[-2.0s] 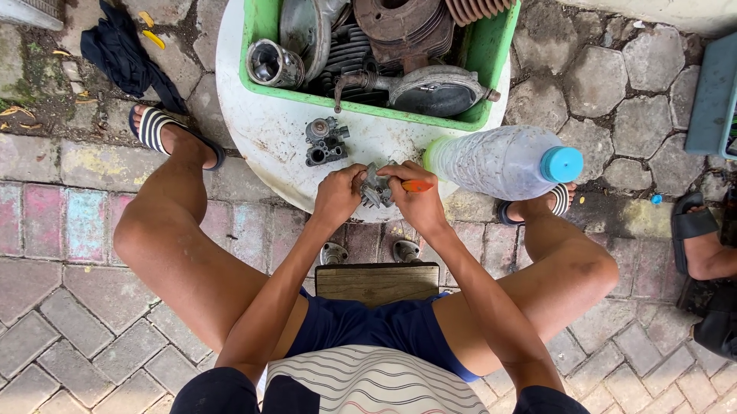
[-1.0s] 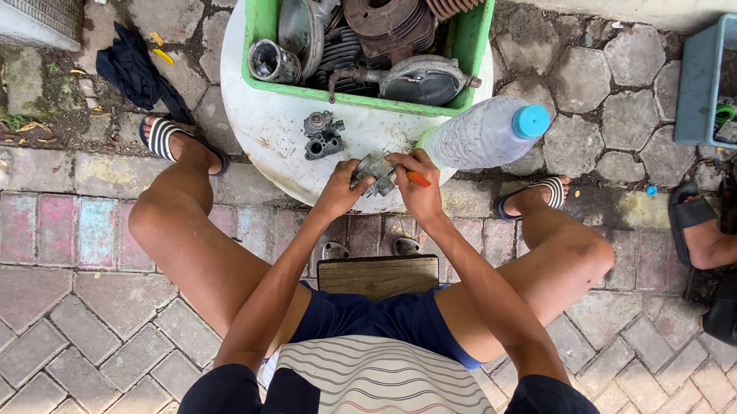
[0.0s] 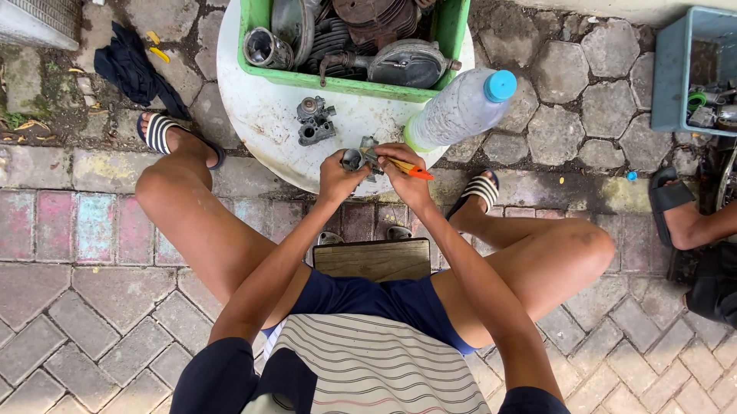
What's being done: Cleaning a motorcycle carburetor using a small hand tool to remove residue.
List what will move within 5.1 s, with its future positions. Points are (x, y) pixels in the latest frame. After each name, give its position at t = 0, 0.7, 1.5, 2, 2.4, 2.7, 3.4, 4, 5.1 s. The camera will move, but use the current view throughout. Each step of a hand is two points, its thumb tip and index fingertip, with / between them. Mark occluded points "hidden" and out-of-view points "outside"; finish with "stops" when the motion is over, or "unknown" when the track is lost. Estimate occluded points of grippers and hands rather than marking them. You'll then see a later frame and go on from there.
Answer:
small brush with orange-tipped handle: (404, 167) (396, 171) (389, 167) (392, 159) (391, 156) (387, 159) (377, 180) (394, 167) (399, 169)
left hand: (373, 163)/(358, 152) (367, 166)/(358, 134) (368, 167)/(361, 134) (369, 166)/(365, 134) (371, 165)/(369, 144) (351, 168)/(359, 141) (353, 163)/(362, 134) (363, 159)/(364, 130) (366, 167)/(370, 138)
right hand: (380, 156)/(376, 150) (387, 168)/(383, 161) (369, 162)/(358, 158) (373, 151)/(362, 145) (370, 148)/(362, 139) (367, 149)/(357, 140) (363, 170)/(346, 164) (377, 154)/(365, 155) (384, 159)/(367, 153)

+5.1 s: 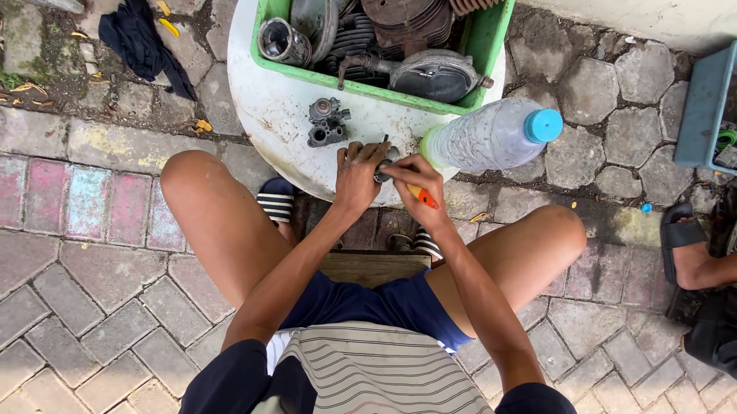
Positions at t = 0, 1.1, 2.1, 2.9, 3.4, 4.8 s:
right hand: (399, 176)/(383, 169) (398, 177)/(384, 173) (387, 178)/(384, 167) (382, 180)/(378, 170) (384, 186)/(381, 182) (383, 163)/(381, 156)

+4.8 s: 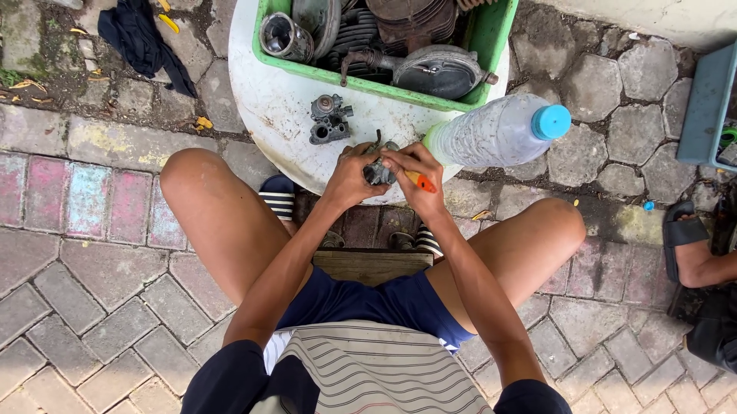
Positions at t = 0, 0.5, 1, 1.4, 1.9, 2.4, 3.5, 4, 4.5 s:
gray metal carburetor body: (379, 169) (369, 157) stops
left hand: (390, 183)/(384, 147) (369, 184)/(374, 124) (384, 182)/(374, 132) (380, 177)/(372, 139) (370, 173)/(367, 137) (368, 177)/(366, 142) (364, 176)/(367, 145) (365, 183)/(367, 147) (368, 176)/(370, 141)
right hand: (386, 160)/(384, 153) (377, 162)/(375, 154) (387, 152)/(382, 146) (402, 153)/(385, 155) (411, 157)/(393, 153) (410, 155)/(394, 151) (404, 168)/(385, 170) stops

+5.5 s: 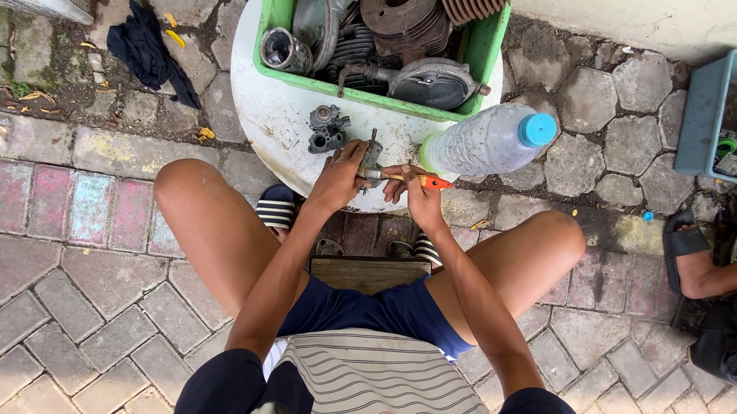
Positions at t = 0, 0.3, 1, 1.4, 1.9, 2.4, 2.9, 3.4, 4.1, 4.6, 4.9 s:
small brush with orange-tipped handle: (411, 178) (410, 175) (413, 176) (408, 178) (402, 194) (393, 196) (407, 185) (410, 181) (402, 186) (408, 185) (399, 190)
left hand: (371, 184)/(368, 147) (374, 186)/(366, 144) (376, 189)/(363, 144) (373, 200)/(369, 146) (372, 202)/(369, 147) (371, 204)/(370, 147) (371, 202)/(369, 147) (368, 202)/(368, 149) (373, 202)/(367, 148) (364, 203)/(367, 150) (360, 201)/(370, 147)
right hand: (405, 169)/(384, 170) (403, 166)/(385, 169) (400, 162)/(382, 166) (397, 163)/(384, 159) (385, 179)/(374, 177) (376, 183)/(367, 181) (395, 169)/(381, 176) (390, 167)/(384, 179) (388, 165)/(383, 182) (390, 174)/(379, 194) (384, 177)/(382, 200)

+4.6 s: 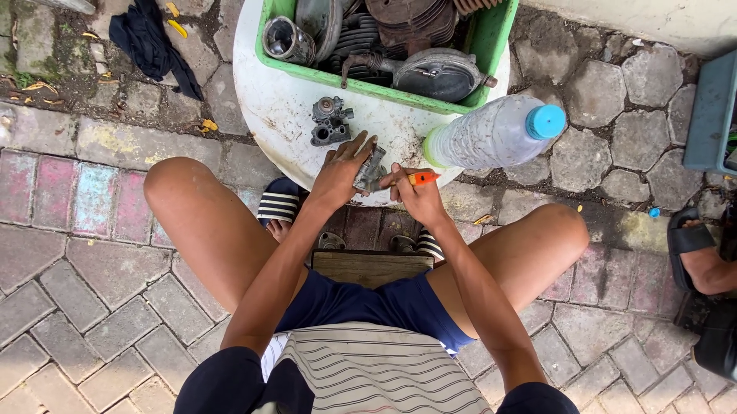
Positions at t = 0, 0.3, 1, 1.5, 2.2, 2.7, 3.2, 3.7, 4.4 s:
gray metal carburetor body: (370, 171) (368, 170) (372, 165) (376, 154) (374, 157) (373, 153) (373, 158) (370, 162) (377, 146)
small brush with orange-tipped handle: (411, 179) (401, 184) (408, 182) (418, 167) (413, 198) (400, 204) (384, 206) (414, 184) (422, 175)
left hand: (366, 197)/(370, 143) (363, 195)/(373, 141) (373, 192)/(378, 140) (385, 174)/(372, 128) (379, 191)/(360, 134) (375, 195)/(353, 144) (373, 179)/(360, 136) (371, 181)/(370, 143) (381, 170)/(389, 153)
right hand: (393, 168)/(382, 187) (387, 171)/(385, 194) (394, 167)/(381, 177) (409, 155)/(399, 149) (399, 187)/(387, 176) (388, 197)/(377, 186) (372, 200)/(362, 189) (403, 178)/(387, 169) (414, 168)/(399, 156)

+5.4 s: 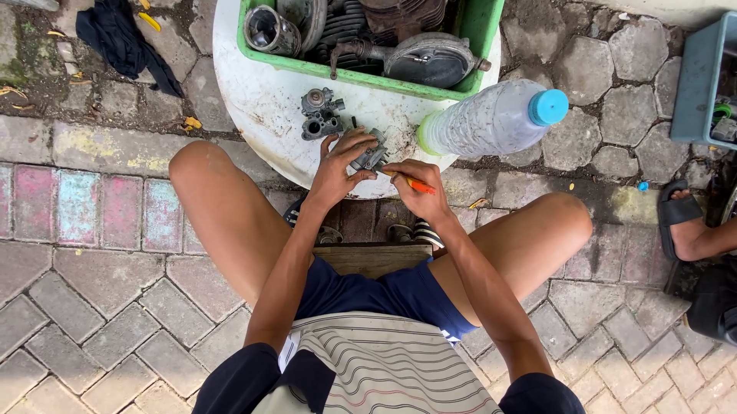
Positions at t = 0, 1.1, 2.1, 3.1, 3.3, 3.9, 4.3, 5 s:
small brush with orange-tipped handle: (409, 181) (418, 176) (412, 183) (409, 186) (414, 184) (424, 172) (421, 175) (420, 178)
left hand: (380, 173)/(378, 143) (379, 171)/(377, 146) (379, 170)/(377, 144) (363, 149)/(377, 141) stops
right hand: (397, 173)/(382, 168) (406, 161)/(392, 160) (406, 171)/(394, 172) (400, 170)/(386, 169) (402, 168)/(388, 169) (415, 160)/(401, 158) (410, 163)/(398, 159) (408, 172)/(395, 164)

